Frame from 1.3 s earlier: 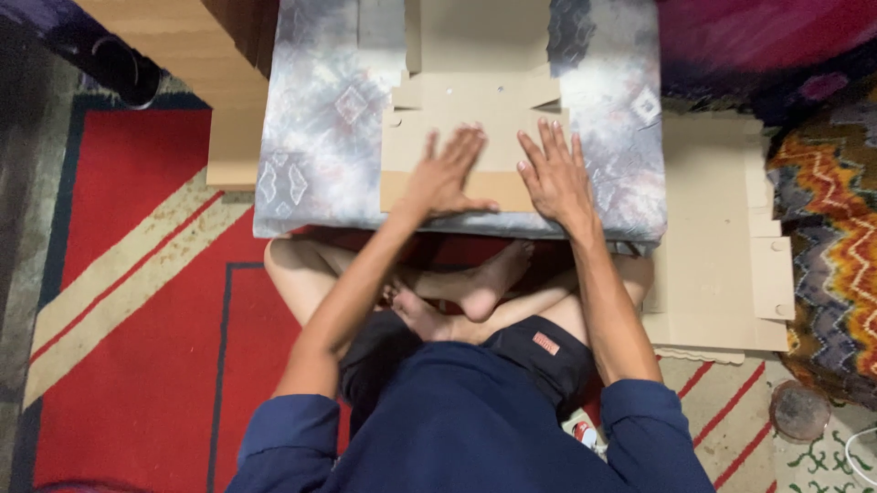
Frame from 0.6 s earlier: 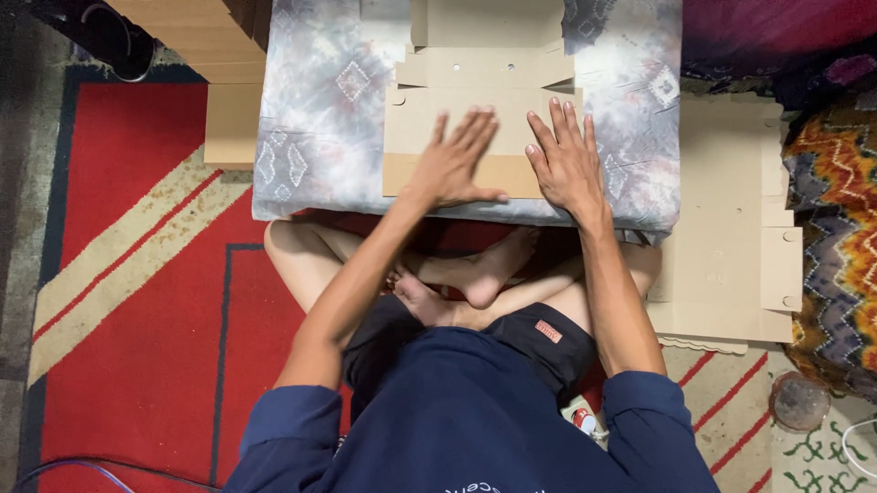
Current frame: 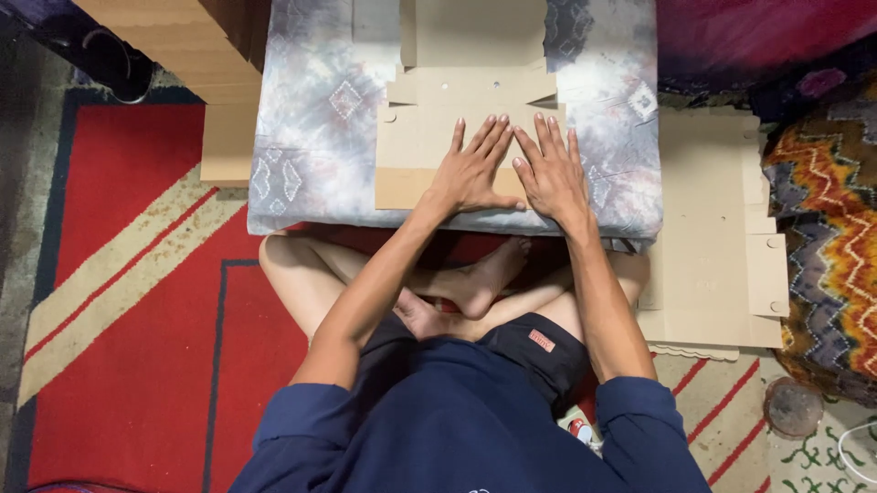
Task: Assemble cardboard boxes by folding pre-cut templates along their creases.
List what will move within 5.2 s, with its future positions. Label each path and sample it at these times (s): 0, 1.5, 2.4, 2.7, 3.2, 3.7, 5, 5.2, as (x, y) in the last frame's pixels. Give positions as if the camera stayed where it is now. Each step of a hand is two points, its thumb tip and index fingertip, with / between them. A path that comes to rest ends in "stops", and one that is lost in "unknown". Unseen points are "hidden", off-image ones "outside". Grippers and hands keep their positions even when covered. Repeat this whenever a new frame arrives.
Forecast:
left hand: (522, 205)/(513, 129) (453, 186)/(434, 128) (432, 178)/(408, 121) (431, 170)/(408, 123) (433, 168)/(416, 121) (432, 166)/(416, 118) (433, 169)/(417, 125) (435, 169)/(418, 125)
right hand: (513, 160)/(514, 128) (515, 158)/(517, 128) (467, 186)/(498, 145) (419, 209)/(458, 162) (445, 207)/(489, 170) (470, 207)/(518, 173) (415, 216)/(442, 176) (499, 201)/(531, 168)

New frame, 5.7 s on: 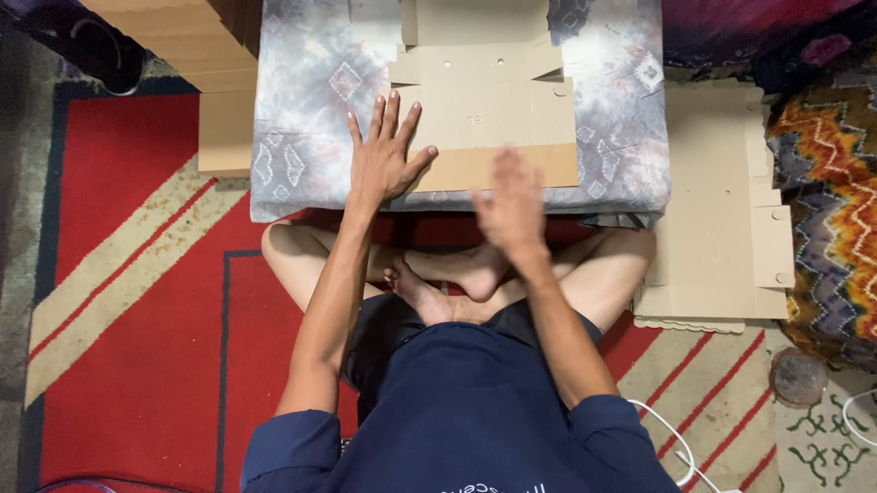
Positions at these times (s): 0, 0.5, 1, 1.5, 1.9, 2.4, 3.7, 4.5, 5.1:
right hand: (470, 193)/(495, 157) (452, 202)/(477, 162) (434, 200)/(456, 163) (418, 206)/(441, 167) (465, 186)/(502, 153) (503, 175)/(536, 146) (440, 189)/(475, 153) (435, 203)/(460, 166) (473, 197)/(502, 162)

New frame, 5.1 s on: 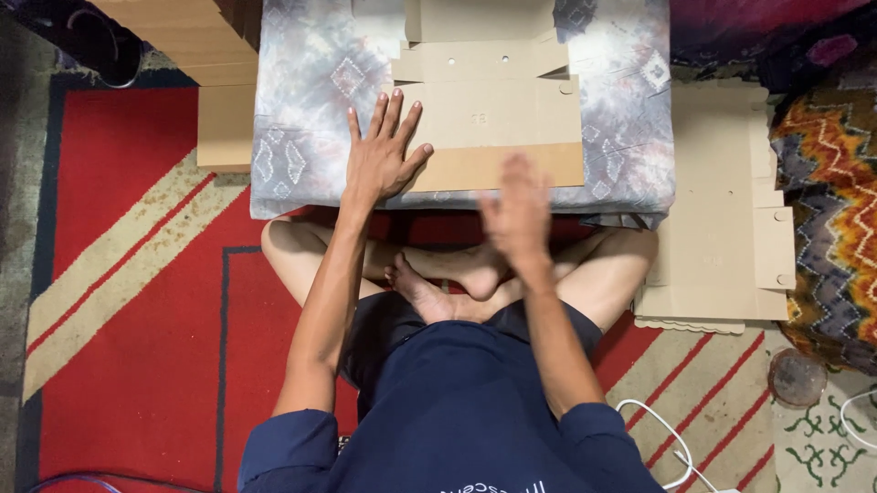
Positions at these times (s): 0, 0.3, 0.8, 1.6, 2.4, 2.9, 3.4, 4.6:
right hand: (476, 195)/(506, 159) (412, 211)/(448, 166) (426, 206)/(467, 165) (431, 212)/(458, 171) (468, 190)/(505, 157) (468, 193)/(507, 161) (488, 195)/(525, 166) (498, 188)/(548, 161)

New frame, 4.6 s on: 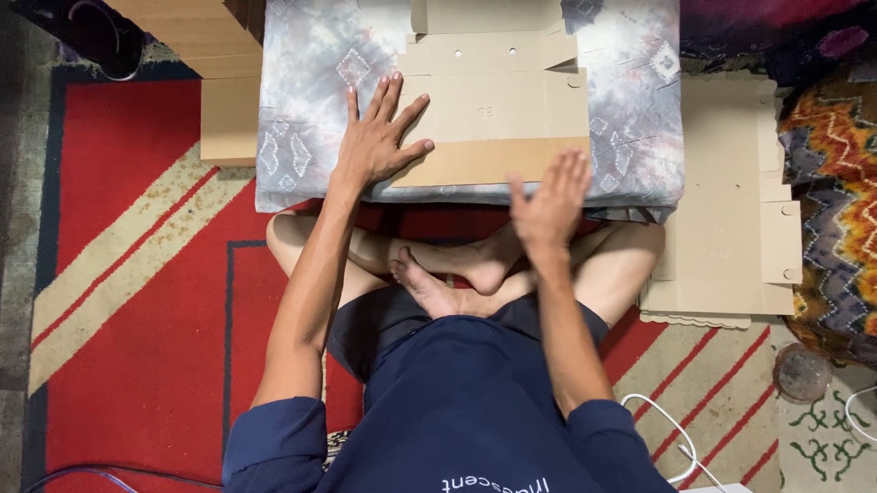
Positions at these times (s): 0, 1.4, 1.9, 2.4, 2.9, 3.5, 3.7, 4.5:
right hand: (506, 176)/(556, 149) (374, 208)/(417, 161) (427, 189)/(474, 151) (489, 173)/(539, 143) (505, 171)/(547, 142) (511, 170)/(557, 141) (420, 191)/(467, 151) (417, 198)/(453, 157)

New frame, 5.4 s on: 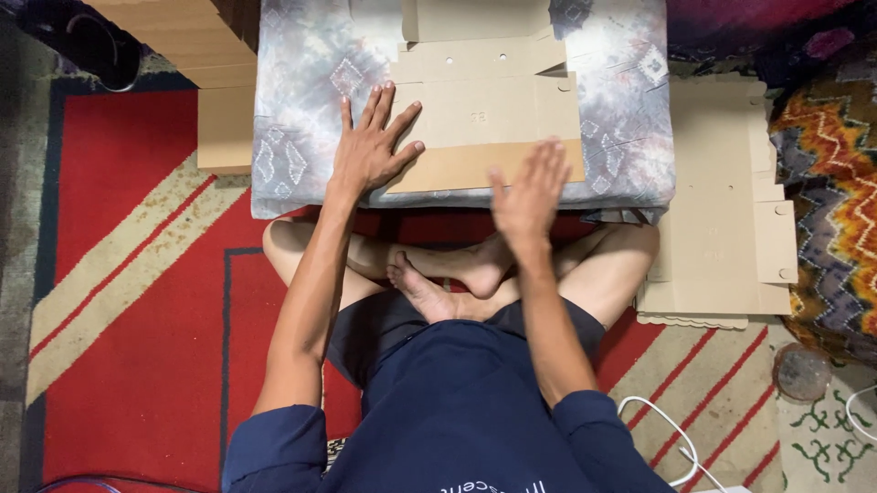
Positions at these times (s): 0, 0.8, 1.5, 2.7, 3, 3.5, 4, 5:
right hand: (488, 170)/(534, 141) (403, 192)/(430, 151) (406, 210)/(433, 164) (431, 196)/(464, 155) (464, 179)/(516, 141) (497, 169)/(540, 140) (477, 178)/(516, 145) (376, 214)/(407, 167)

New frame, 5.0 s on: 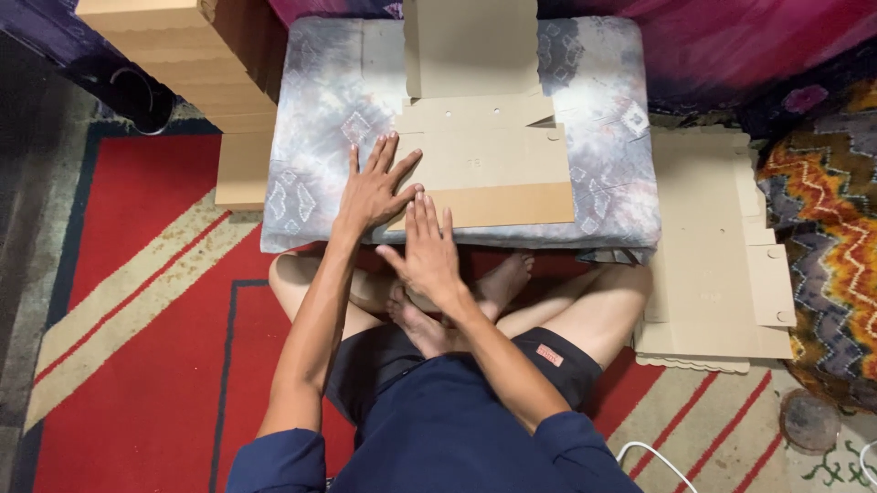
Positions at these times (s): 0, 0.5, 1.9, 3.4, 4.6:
left hand: (424, 185)/(422, 150) (425, 184)/(422, 149) (426, 183)/(423, 150) (425, 183)/(423, 148) (450, 221)/(409, 177)
right hand: (380, 245)/(412, 202) (404, 232)/(443, 194) (441, 235)/(471, 202) (405, 236)/(434, 195) (521, 170)/(534, 134)

